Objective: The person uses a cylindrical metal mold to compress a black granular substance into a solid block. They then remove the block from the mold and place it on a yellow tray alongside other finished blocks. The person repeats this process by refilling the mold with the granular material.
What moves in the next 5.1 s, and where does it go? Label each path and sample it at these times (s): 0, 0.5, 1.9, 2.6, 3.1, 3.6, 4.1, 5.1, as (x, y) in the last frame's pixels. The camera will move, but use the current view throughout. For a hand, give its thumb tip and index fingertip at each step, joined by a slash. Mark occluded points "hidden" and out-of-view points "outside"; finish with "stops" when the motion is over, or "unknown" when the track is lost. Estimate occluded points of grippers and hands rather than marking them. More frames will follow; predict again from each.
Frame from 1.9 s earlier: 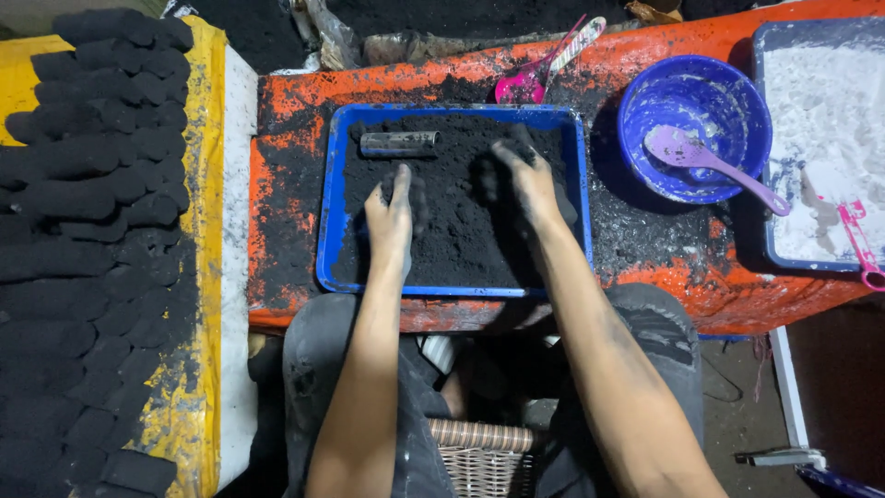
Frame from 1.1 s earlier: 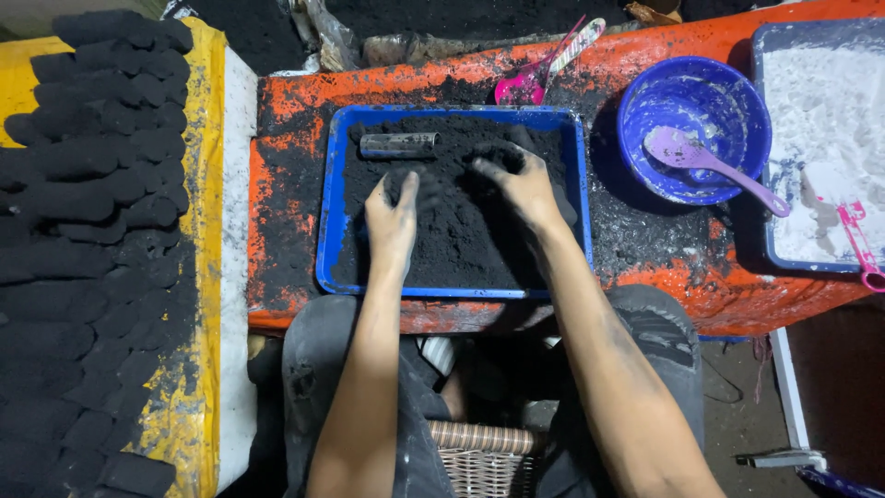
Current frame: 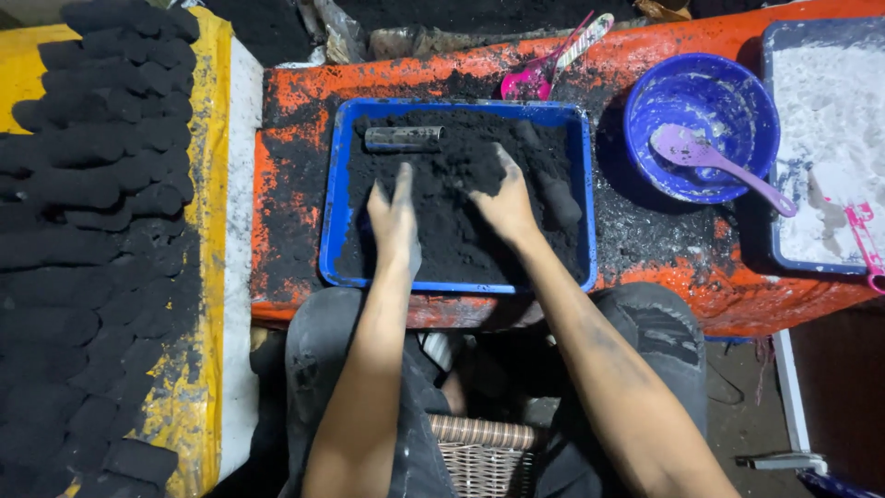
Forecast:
left hand: (409, 162)/(394, 162) (394, 153)/(380, 172) (441, 235)/(429, 198) (437, 231)/(429, 193) (425, 218)/(418, 181) (430, 197)/(418, 184) (431, 201)/(427, 185) (445, 249)/(419, 197)
right hand: (464, 189)/(484, 144) (494, 136)/(493, 151) (486, 231)/(476, 173) (475, 218)/(468, 183) (472, 194)/(470, 166) (489, 179)/(501, 148) (475, 189)/(481, 162) (497, 213)/(495, 154)

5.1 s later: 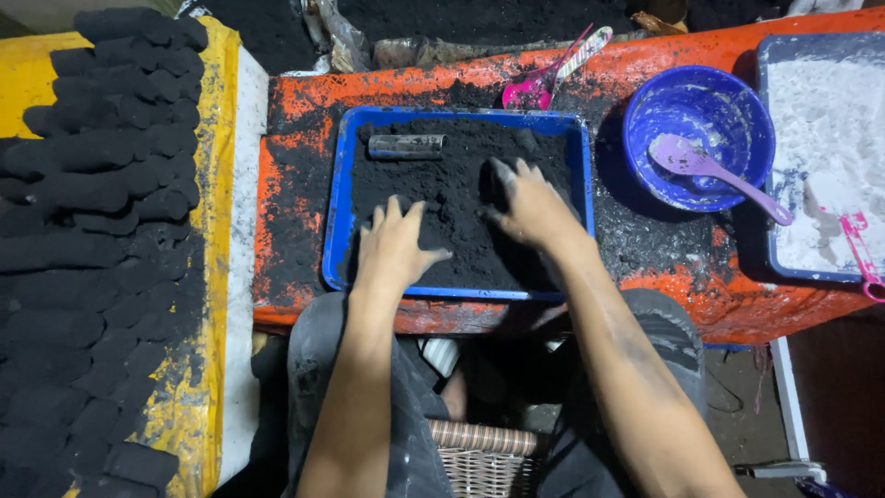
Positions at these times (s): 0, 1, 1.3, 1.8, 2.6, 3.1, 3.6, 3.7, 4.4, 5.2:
left hand: (446, 255)/(420, 204) (396, 245)/(378, 214) (397, 238)/(380, 216) (397, 208)/(380, 195) (411, 201)/(414, 191) (430, 232)/(423, 205) (432, 222)/(429, 197) (429, 217)/(426, 193) (428, 233)/(408, 199) (408, 219)/(402, 215)
right hand: (496, 221)/(495, 163) (531, 211)/(523, 205) (527, 219)/(526, 211) (498, 199)/(506, 171) (478, 189)/(485, 175) (475, 217)/(474, 174) (475, 192)/(481, 169) (474, 188)/(484, 167) (486, 193)/(493, 159) (480, 217)/(475, 181)

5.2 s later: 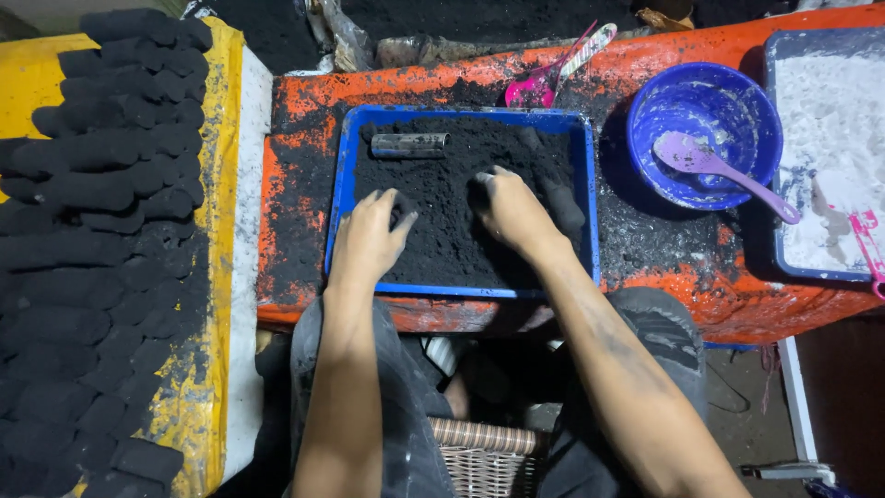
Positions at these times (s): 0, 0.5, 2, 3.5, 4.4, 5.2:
left hand: (412, 217)/(406, 213) (433, 221)/(422, 198) (438, 202)/(436, 190) (420, 230)/(399, 197) (424, 212)/(418, 210) (413, 208)/(402, 211)
right hand: (485, 215)/(480, 179) (519, 218)/(514, 204) (461, 202)/(465, 184) (484, 221)/(483, 201) (524, 195)/(537, 160) (518, 212)/(512, 192)

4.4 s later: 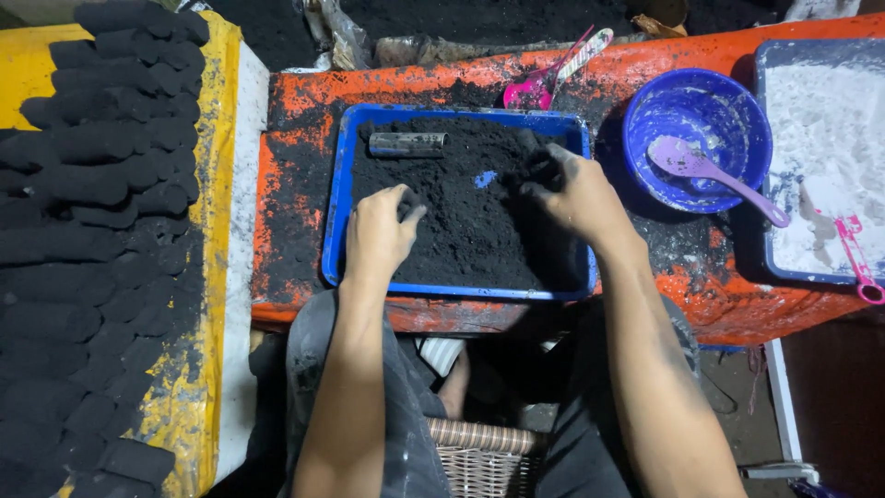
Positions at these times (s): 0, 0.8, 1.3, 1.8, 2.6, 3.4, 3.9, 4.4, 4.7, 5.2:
left hand: (422, 208)/(417, 206) (411, 204)/(400, 207) (411, 205)/(407, 206) (414, 203)/(408, 199) (426, 207)/(420, 204) (380, 199)/(373, 194) (410, 238)/(405, 207) (412, 239)/(410, 221) (417, 254)/(409, 221) (413, 263)/(407, 216)
right hand: (523, 193)/(535, 158) (515, 210)/(509, 190) (514, 192)/(506, 174) (511, 189)/(498, 173) (481, 184)/(482, 160) (484, 203)/(482, 171) (451, 208)/(455, 186) (483, 183)/(489, 164) (480, 191)/(482, 168) (477, 197)/(477, 162)

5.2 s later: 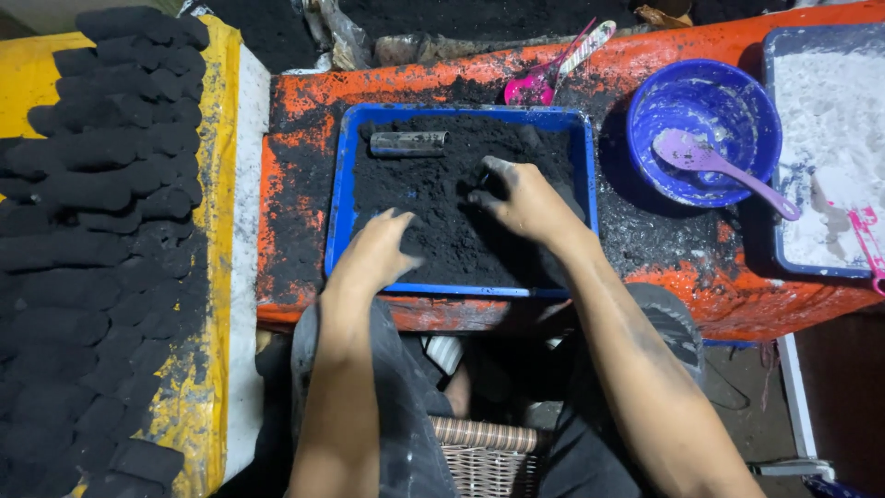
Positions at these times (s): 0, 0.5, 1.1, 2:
left hand: (416, 265)/(410, 217) (422, 230)/(413, 212) (429, 197)/(416, 185) (501, 209)/(502, 185)
right hand: (479, 197)/(479, 162) (478, 197)/(479, 170) (466, 190)/(477, 144) (499, 148)/(495, 148)

